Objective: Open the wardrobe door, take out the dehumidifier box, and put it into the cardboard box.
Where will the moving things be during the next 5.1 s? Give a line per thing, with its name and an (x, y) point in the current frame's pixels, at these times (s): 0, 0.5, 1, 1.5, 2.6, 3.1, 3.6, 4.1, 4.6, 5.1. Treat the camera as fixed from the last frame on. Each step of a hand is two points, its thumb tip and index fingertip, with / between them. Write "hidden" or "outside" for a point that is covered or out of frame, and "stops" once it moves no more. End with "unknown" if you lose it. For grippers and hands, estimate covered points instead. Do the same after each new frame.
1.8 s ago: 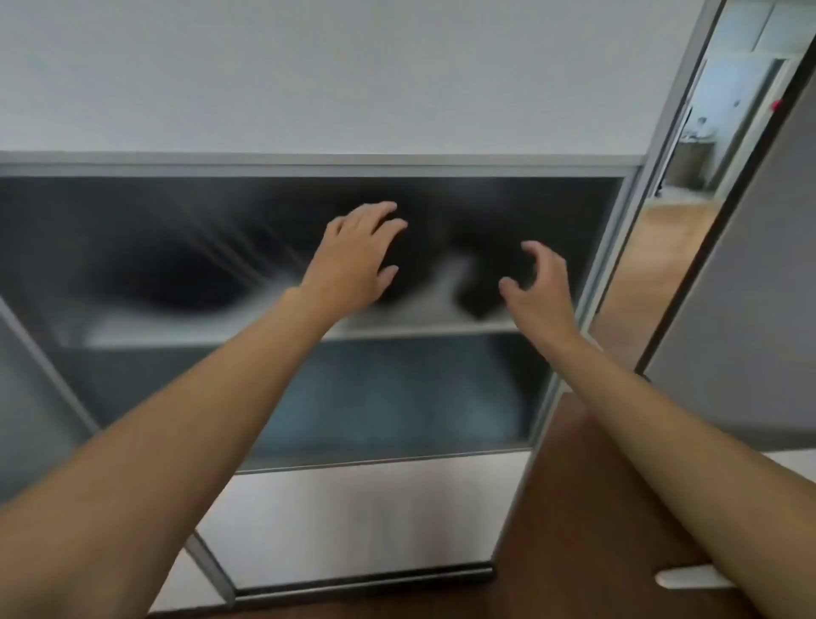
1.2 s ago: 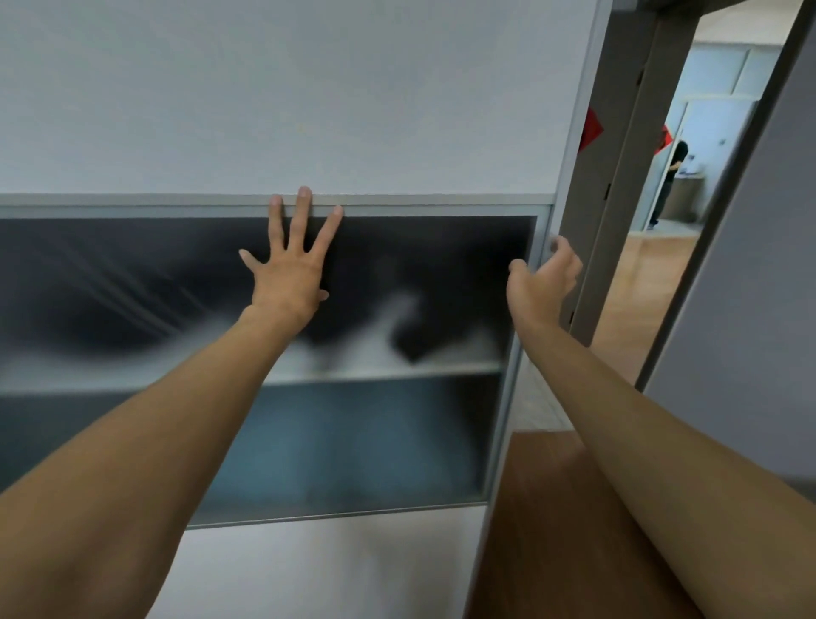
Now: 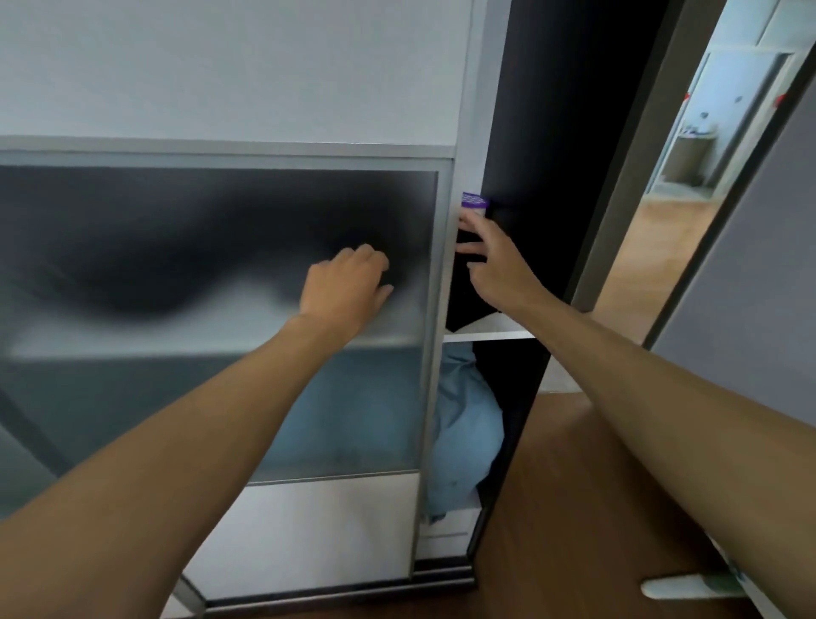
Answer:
sliding wardrobe door with frosted glass: (210, 306) (191, 302) (132, 313) (96, 310) (158, 341) stops
dehumidifier box with purple lid: (473, 211) (473, 211) (473, 211) (473, 211) (473, 211) (473, 211) (459, 210) (461, 185) (455, 177) (463, 248)
left hand: (388, 281)/(380, 262) (386, 270)/(369, 290) (320, 273)/(303, 293) (283, 321)/(253, 308) (439, 232)/(446, 224) (447, 231)/(442, 237) (452, 198)/(450, 202) (453, 165)/(451, 169) (438, 148)/(442, 159) (433, 226)/(442, 235)
right hand: (476, 275)/(458, 216) (487, 322)/(473, 294) (488, 348)/(475, 324) (484, 353)/(477, 329) (492, 250)/(484, 245) (476, 205)/(478, 213) (478, 204)/(469, 217) (488, 177)/(476, 182) (486, 158)/(470, 170) (492, 231)/(483, 234)

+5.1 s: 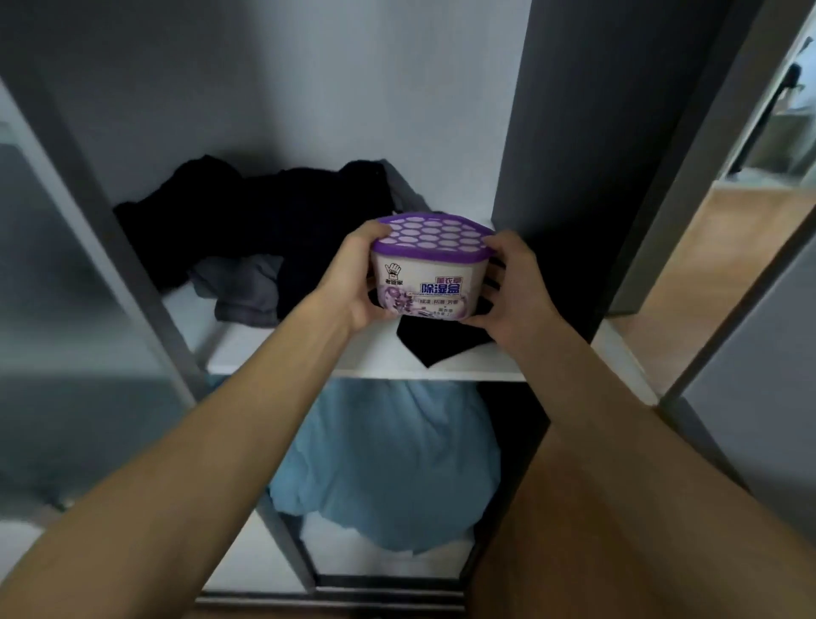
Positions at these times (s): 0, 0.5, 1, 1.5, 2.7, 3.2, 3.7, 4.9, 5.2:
dehumidifier box with purple lid: (432, 265) (352, 486) outside hidden hidden hidden hidden outside outside
left hand: (394, 232)/(408, 245) (293, 475)/(302, 468) unknown
right hand: (477, 242)/(464, 246) (399, 435)/(382, 442) outside unknown

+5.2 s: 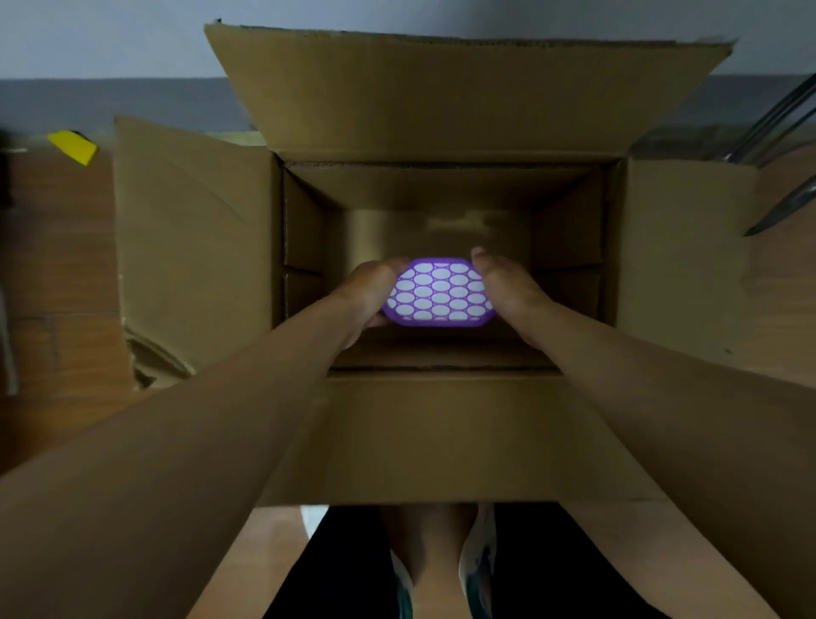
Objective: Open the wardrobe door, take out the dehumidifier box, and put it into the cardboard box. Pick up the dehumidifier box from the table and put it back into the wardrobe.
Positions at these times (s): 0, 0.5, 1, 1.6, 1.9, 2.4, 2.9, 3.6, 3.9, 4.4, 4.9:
dehumidifier box with purple lid: (439, 291) (424, 304) (424, 304) (424, 304) hidden hidden hidden hidden hidden hidden hidden
left hand: (406, 259)/(413, 279) (304, 323)/(330, 289) unknown
right hand: (469, 249)/(471, 272) (685, 114)/(560, 136) unknown

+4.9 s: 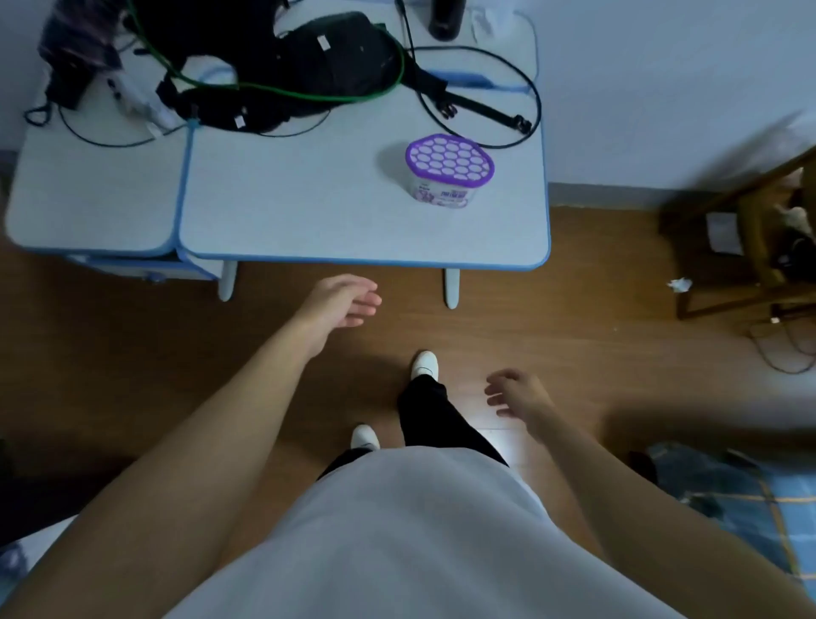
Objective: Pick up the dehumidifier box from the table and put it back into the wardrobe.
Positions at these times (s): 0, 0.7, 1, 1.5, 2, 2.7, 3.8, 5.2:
dehumidifier box with purple lid: (447, 170) (440, 161) (421, 185) (399, 208) (342, 178) (163, 332) hidden hidden
left hand: (362, 287)/(376, 290) (357, 243)/(366, 248) (385, 160)/(388, 176) (379, 185)/(378, 205) (310, 164)/(317, 181) (67, 389)/(116, 373) unknown
right hand: (497, 382)/(488, 385) (438, 187)/(457, 139) (420, 212)/(435, 161) (409, 235)/(414, 183) (364, 195)/(351, 135) (166, 279)/(174, 288) unknown

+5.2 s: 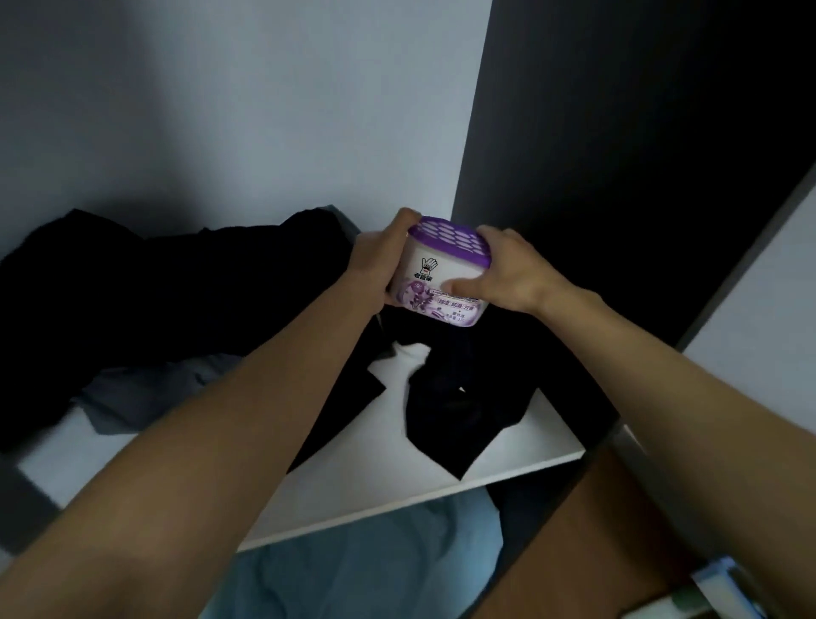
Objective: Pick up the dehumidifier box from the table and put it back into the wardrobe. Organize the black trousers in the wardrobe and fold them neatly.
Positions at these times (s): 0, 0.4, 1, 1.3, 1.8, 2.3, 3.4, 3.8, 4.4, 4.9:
sliding wardrobe door with frosted glass: (15, 517) (15, 517) (15, 517) (15, 517) (15, 517) (15, 517) (15, 517) (15, 517) outside outside
dehumidifier box with purple lid: (442, 271) (442, 218) (426, 227) (418, 246) (420, 245) (423, 245) stops
left hand: (420, 218)/(423, 247) (425, 167)/(428, 191) (387, 205)/(407, 224) (392, 222)/(404, 244) (399, 233)/(403, 242) (398, 235)/(403, 241) (394, 292)/(411, 290) (291, 432)/(294, 429) (143, 511)/(122, 526) outside
right hand: (440, 293)/(463, 249) (433, 236)/(464, 193) (422, 245)/(442, 205) (412, 256)/(431, 224) (419, 248)/(430, 220) (418, 248)/(431, 220) (476, 319)/(461, 306) (399, 436)/(384, 414) (325, 483)/(334, 462) (296, 495)/(330, 442)

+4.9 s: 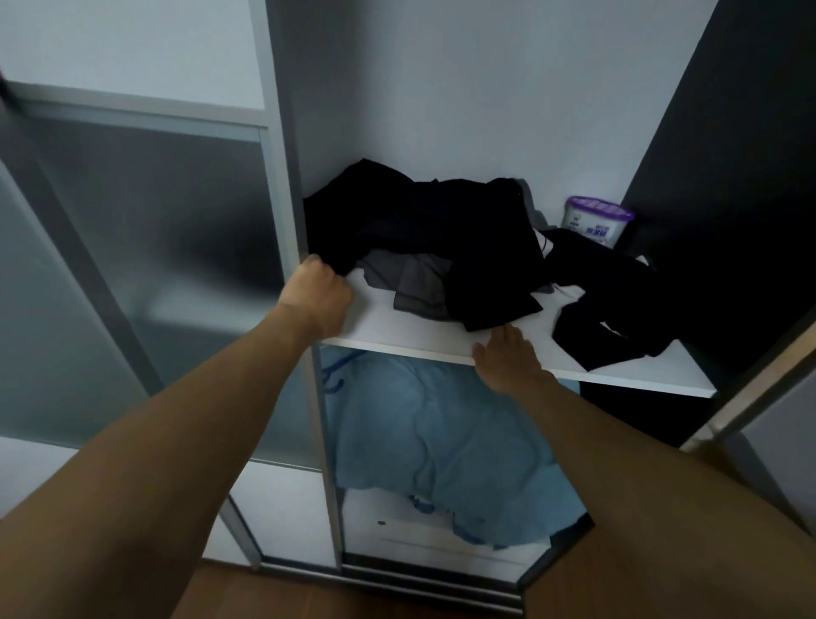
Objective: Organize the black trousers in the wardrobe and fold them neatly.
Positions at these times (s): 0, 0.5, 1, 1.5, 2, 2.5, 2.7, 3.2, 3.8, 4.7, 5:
sliding wardrobe door with frosted glass: (159, 287) (107, 276) (115, 261) (114, 270) stops
black trousers: (376, 219) (376, 219) (376, 219) (376, 219) (328, 229) (309, 273) (294, 300) (268, 306) (266, 363) (314, 389) (315, 393)
left hand: (335, 301)/(323, 309) (251, 313)/(244, 290) (228, 314)/(224, 311) (257, 307)/(254, 318) (341, 237)/(353, 283) (301, 323)/(322, 304) (266, 364)/(290, 345) (245, 273)/(264, 326) (260, 373)/(256, 360) (247, 341)/(251, 348) (240, 378)/(247, 374)
right hand: (479, 342)/(501, 324) (480, 344)/(501, 328) (440, 328)/(447, 299) (364, 259)/(354, 222) (389, 253)/(390, 263) (351, 250)/(345, 258) (333, 246)/(368, 248) (318, 318)/(286, 315) (332, 337)/(328, 360) (369, 392)/(369, 386) (398, 328)/(396, 357)

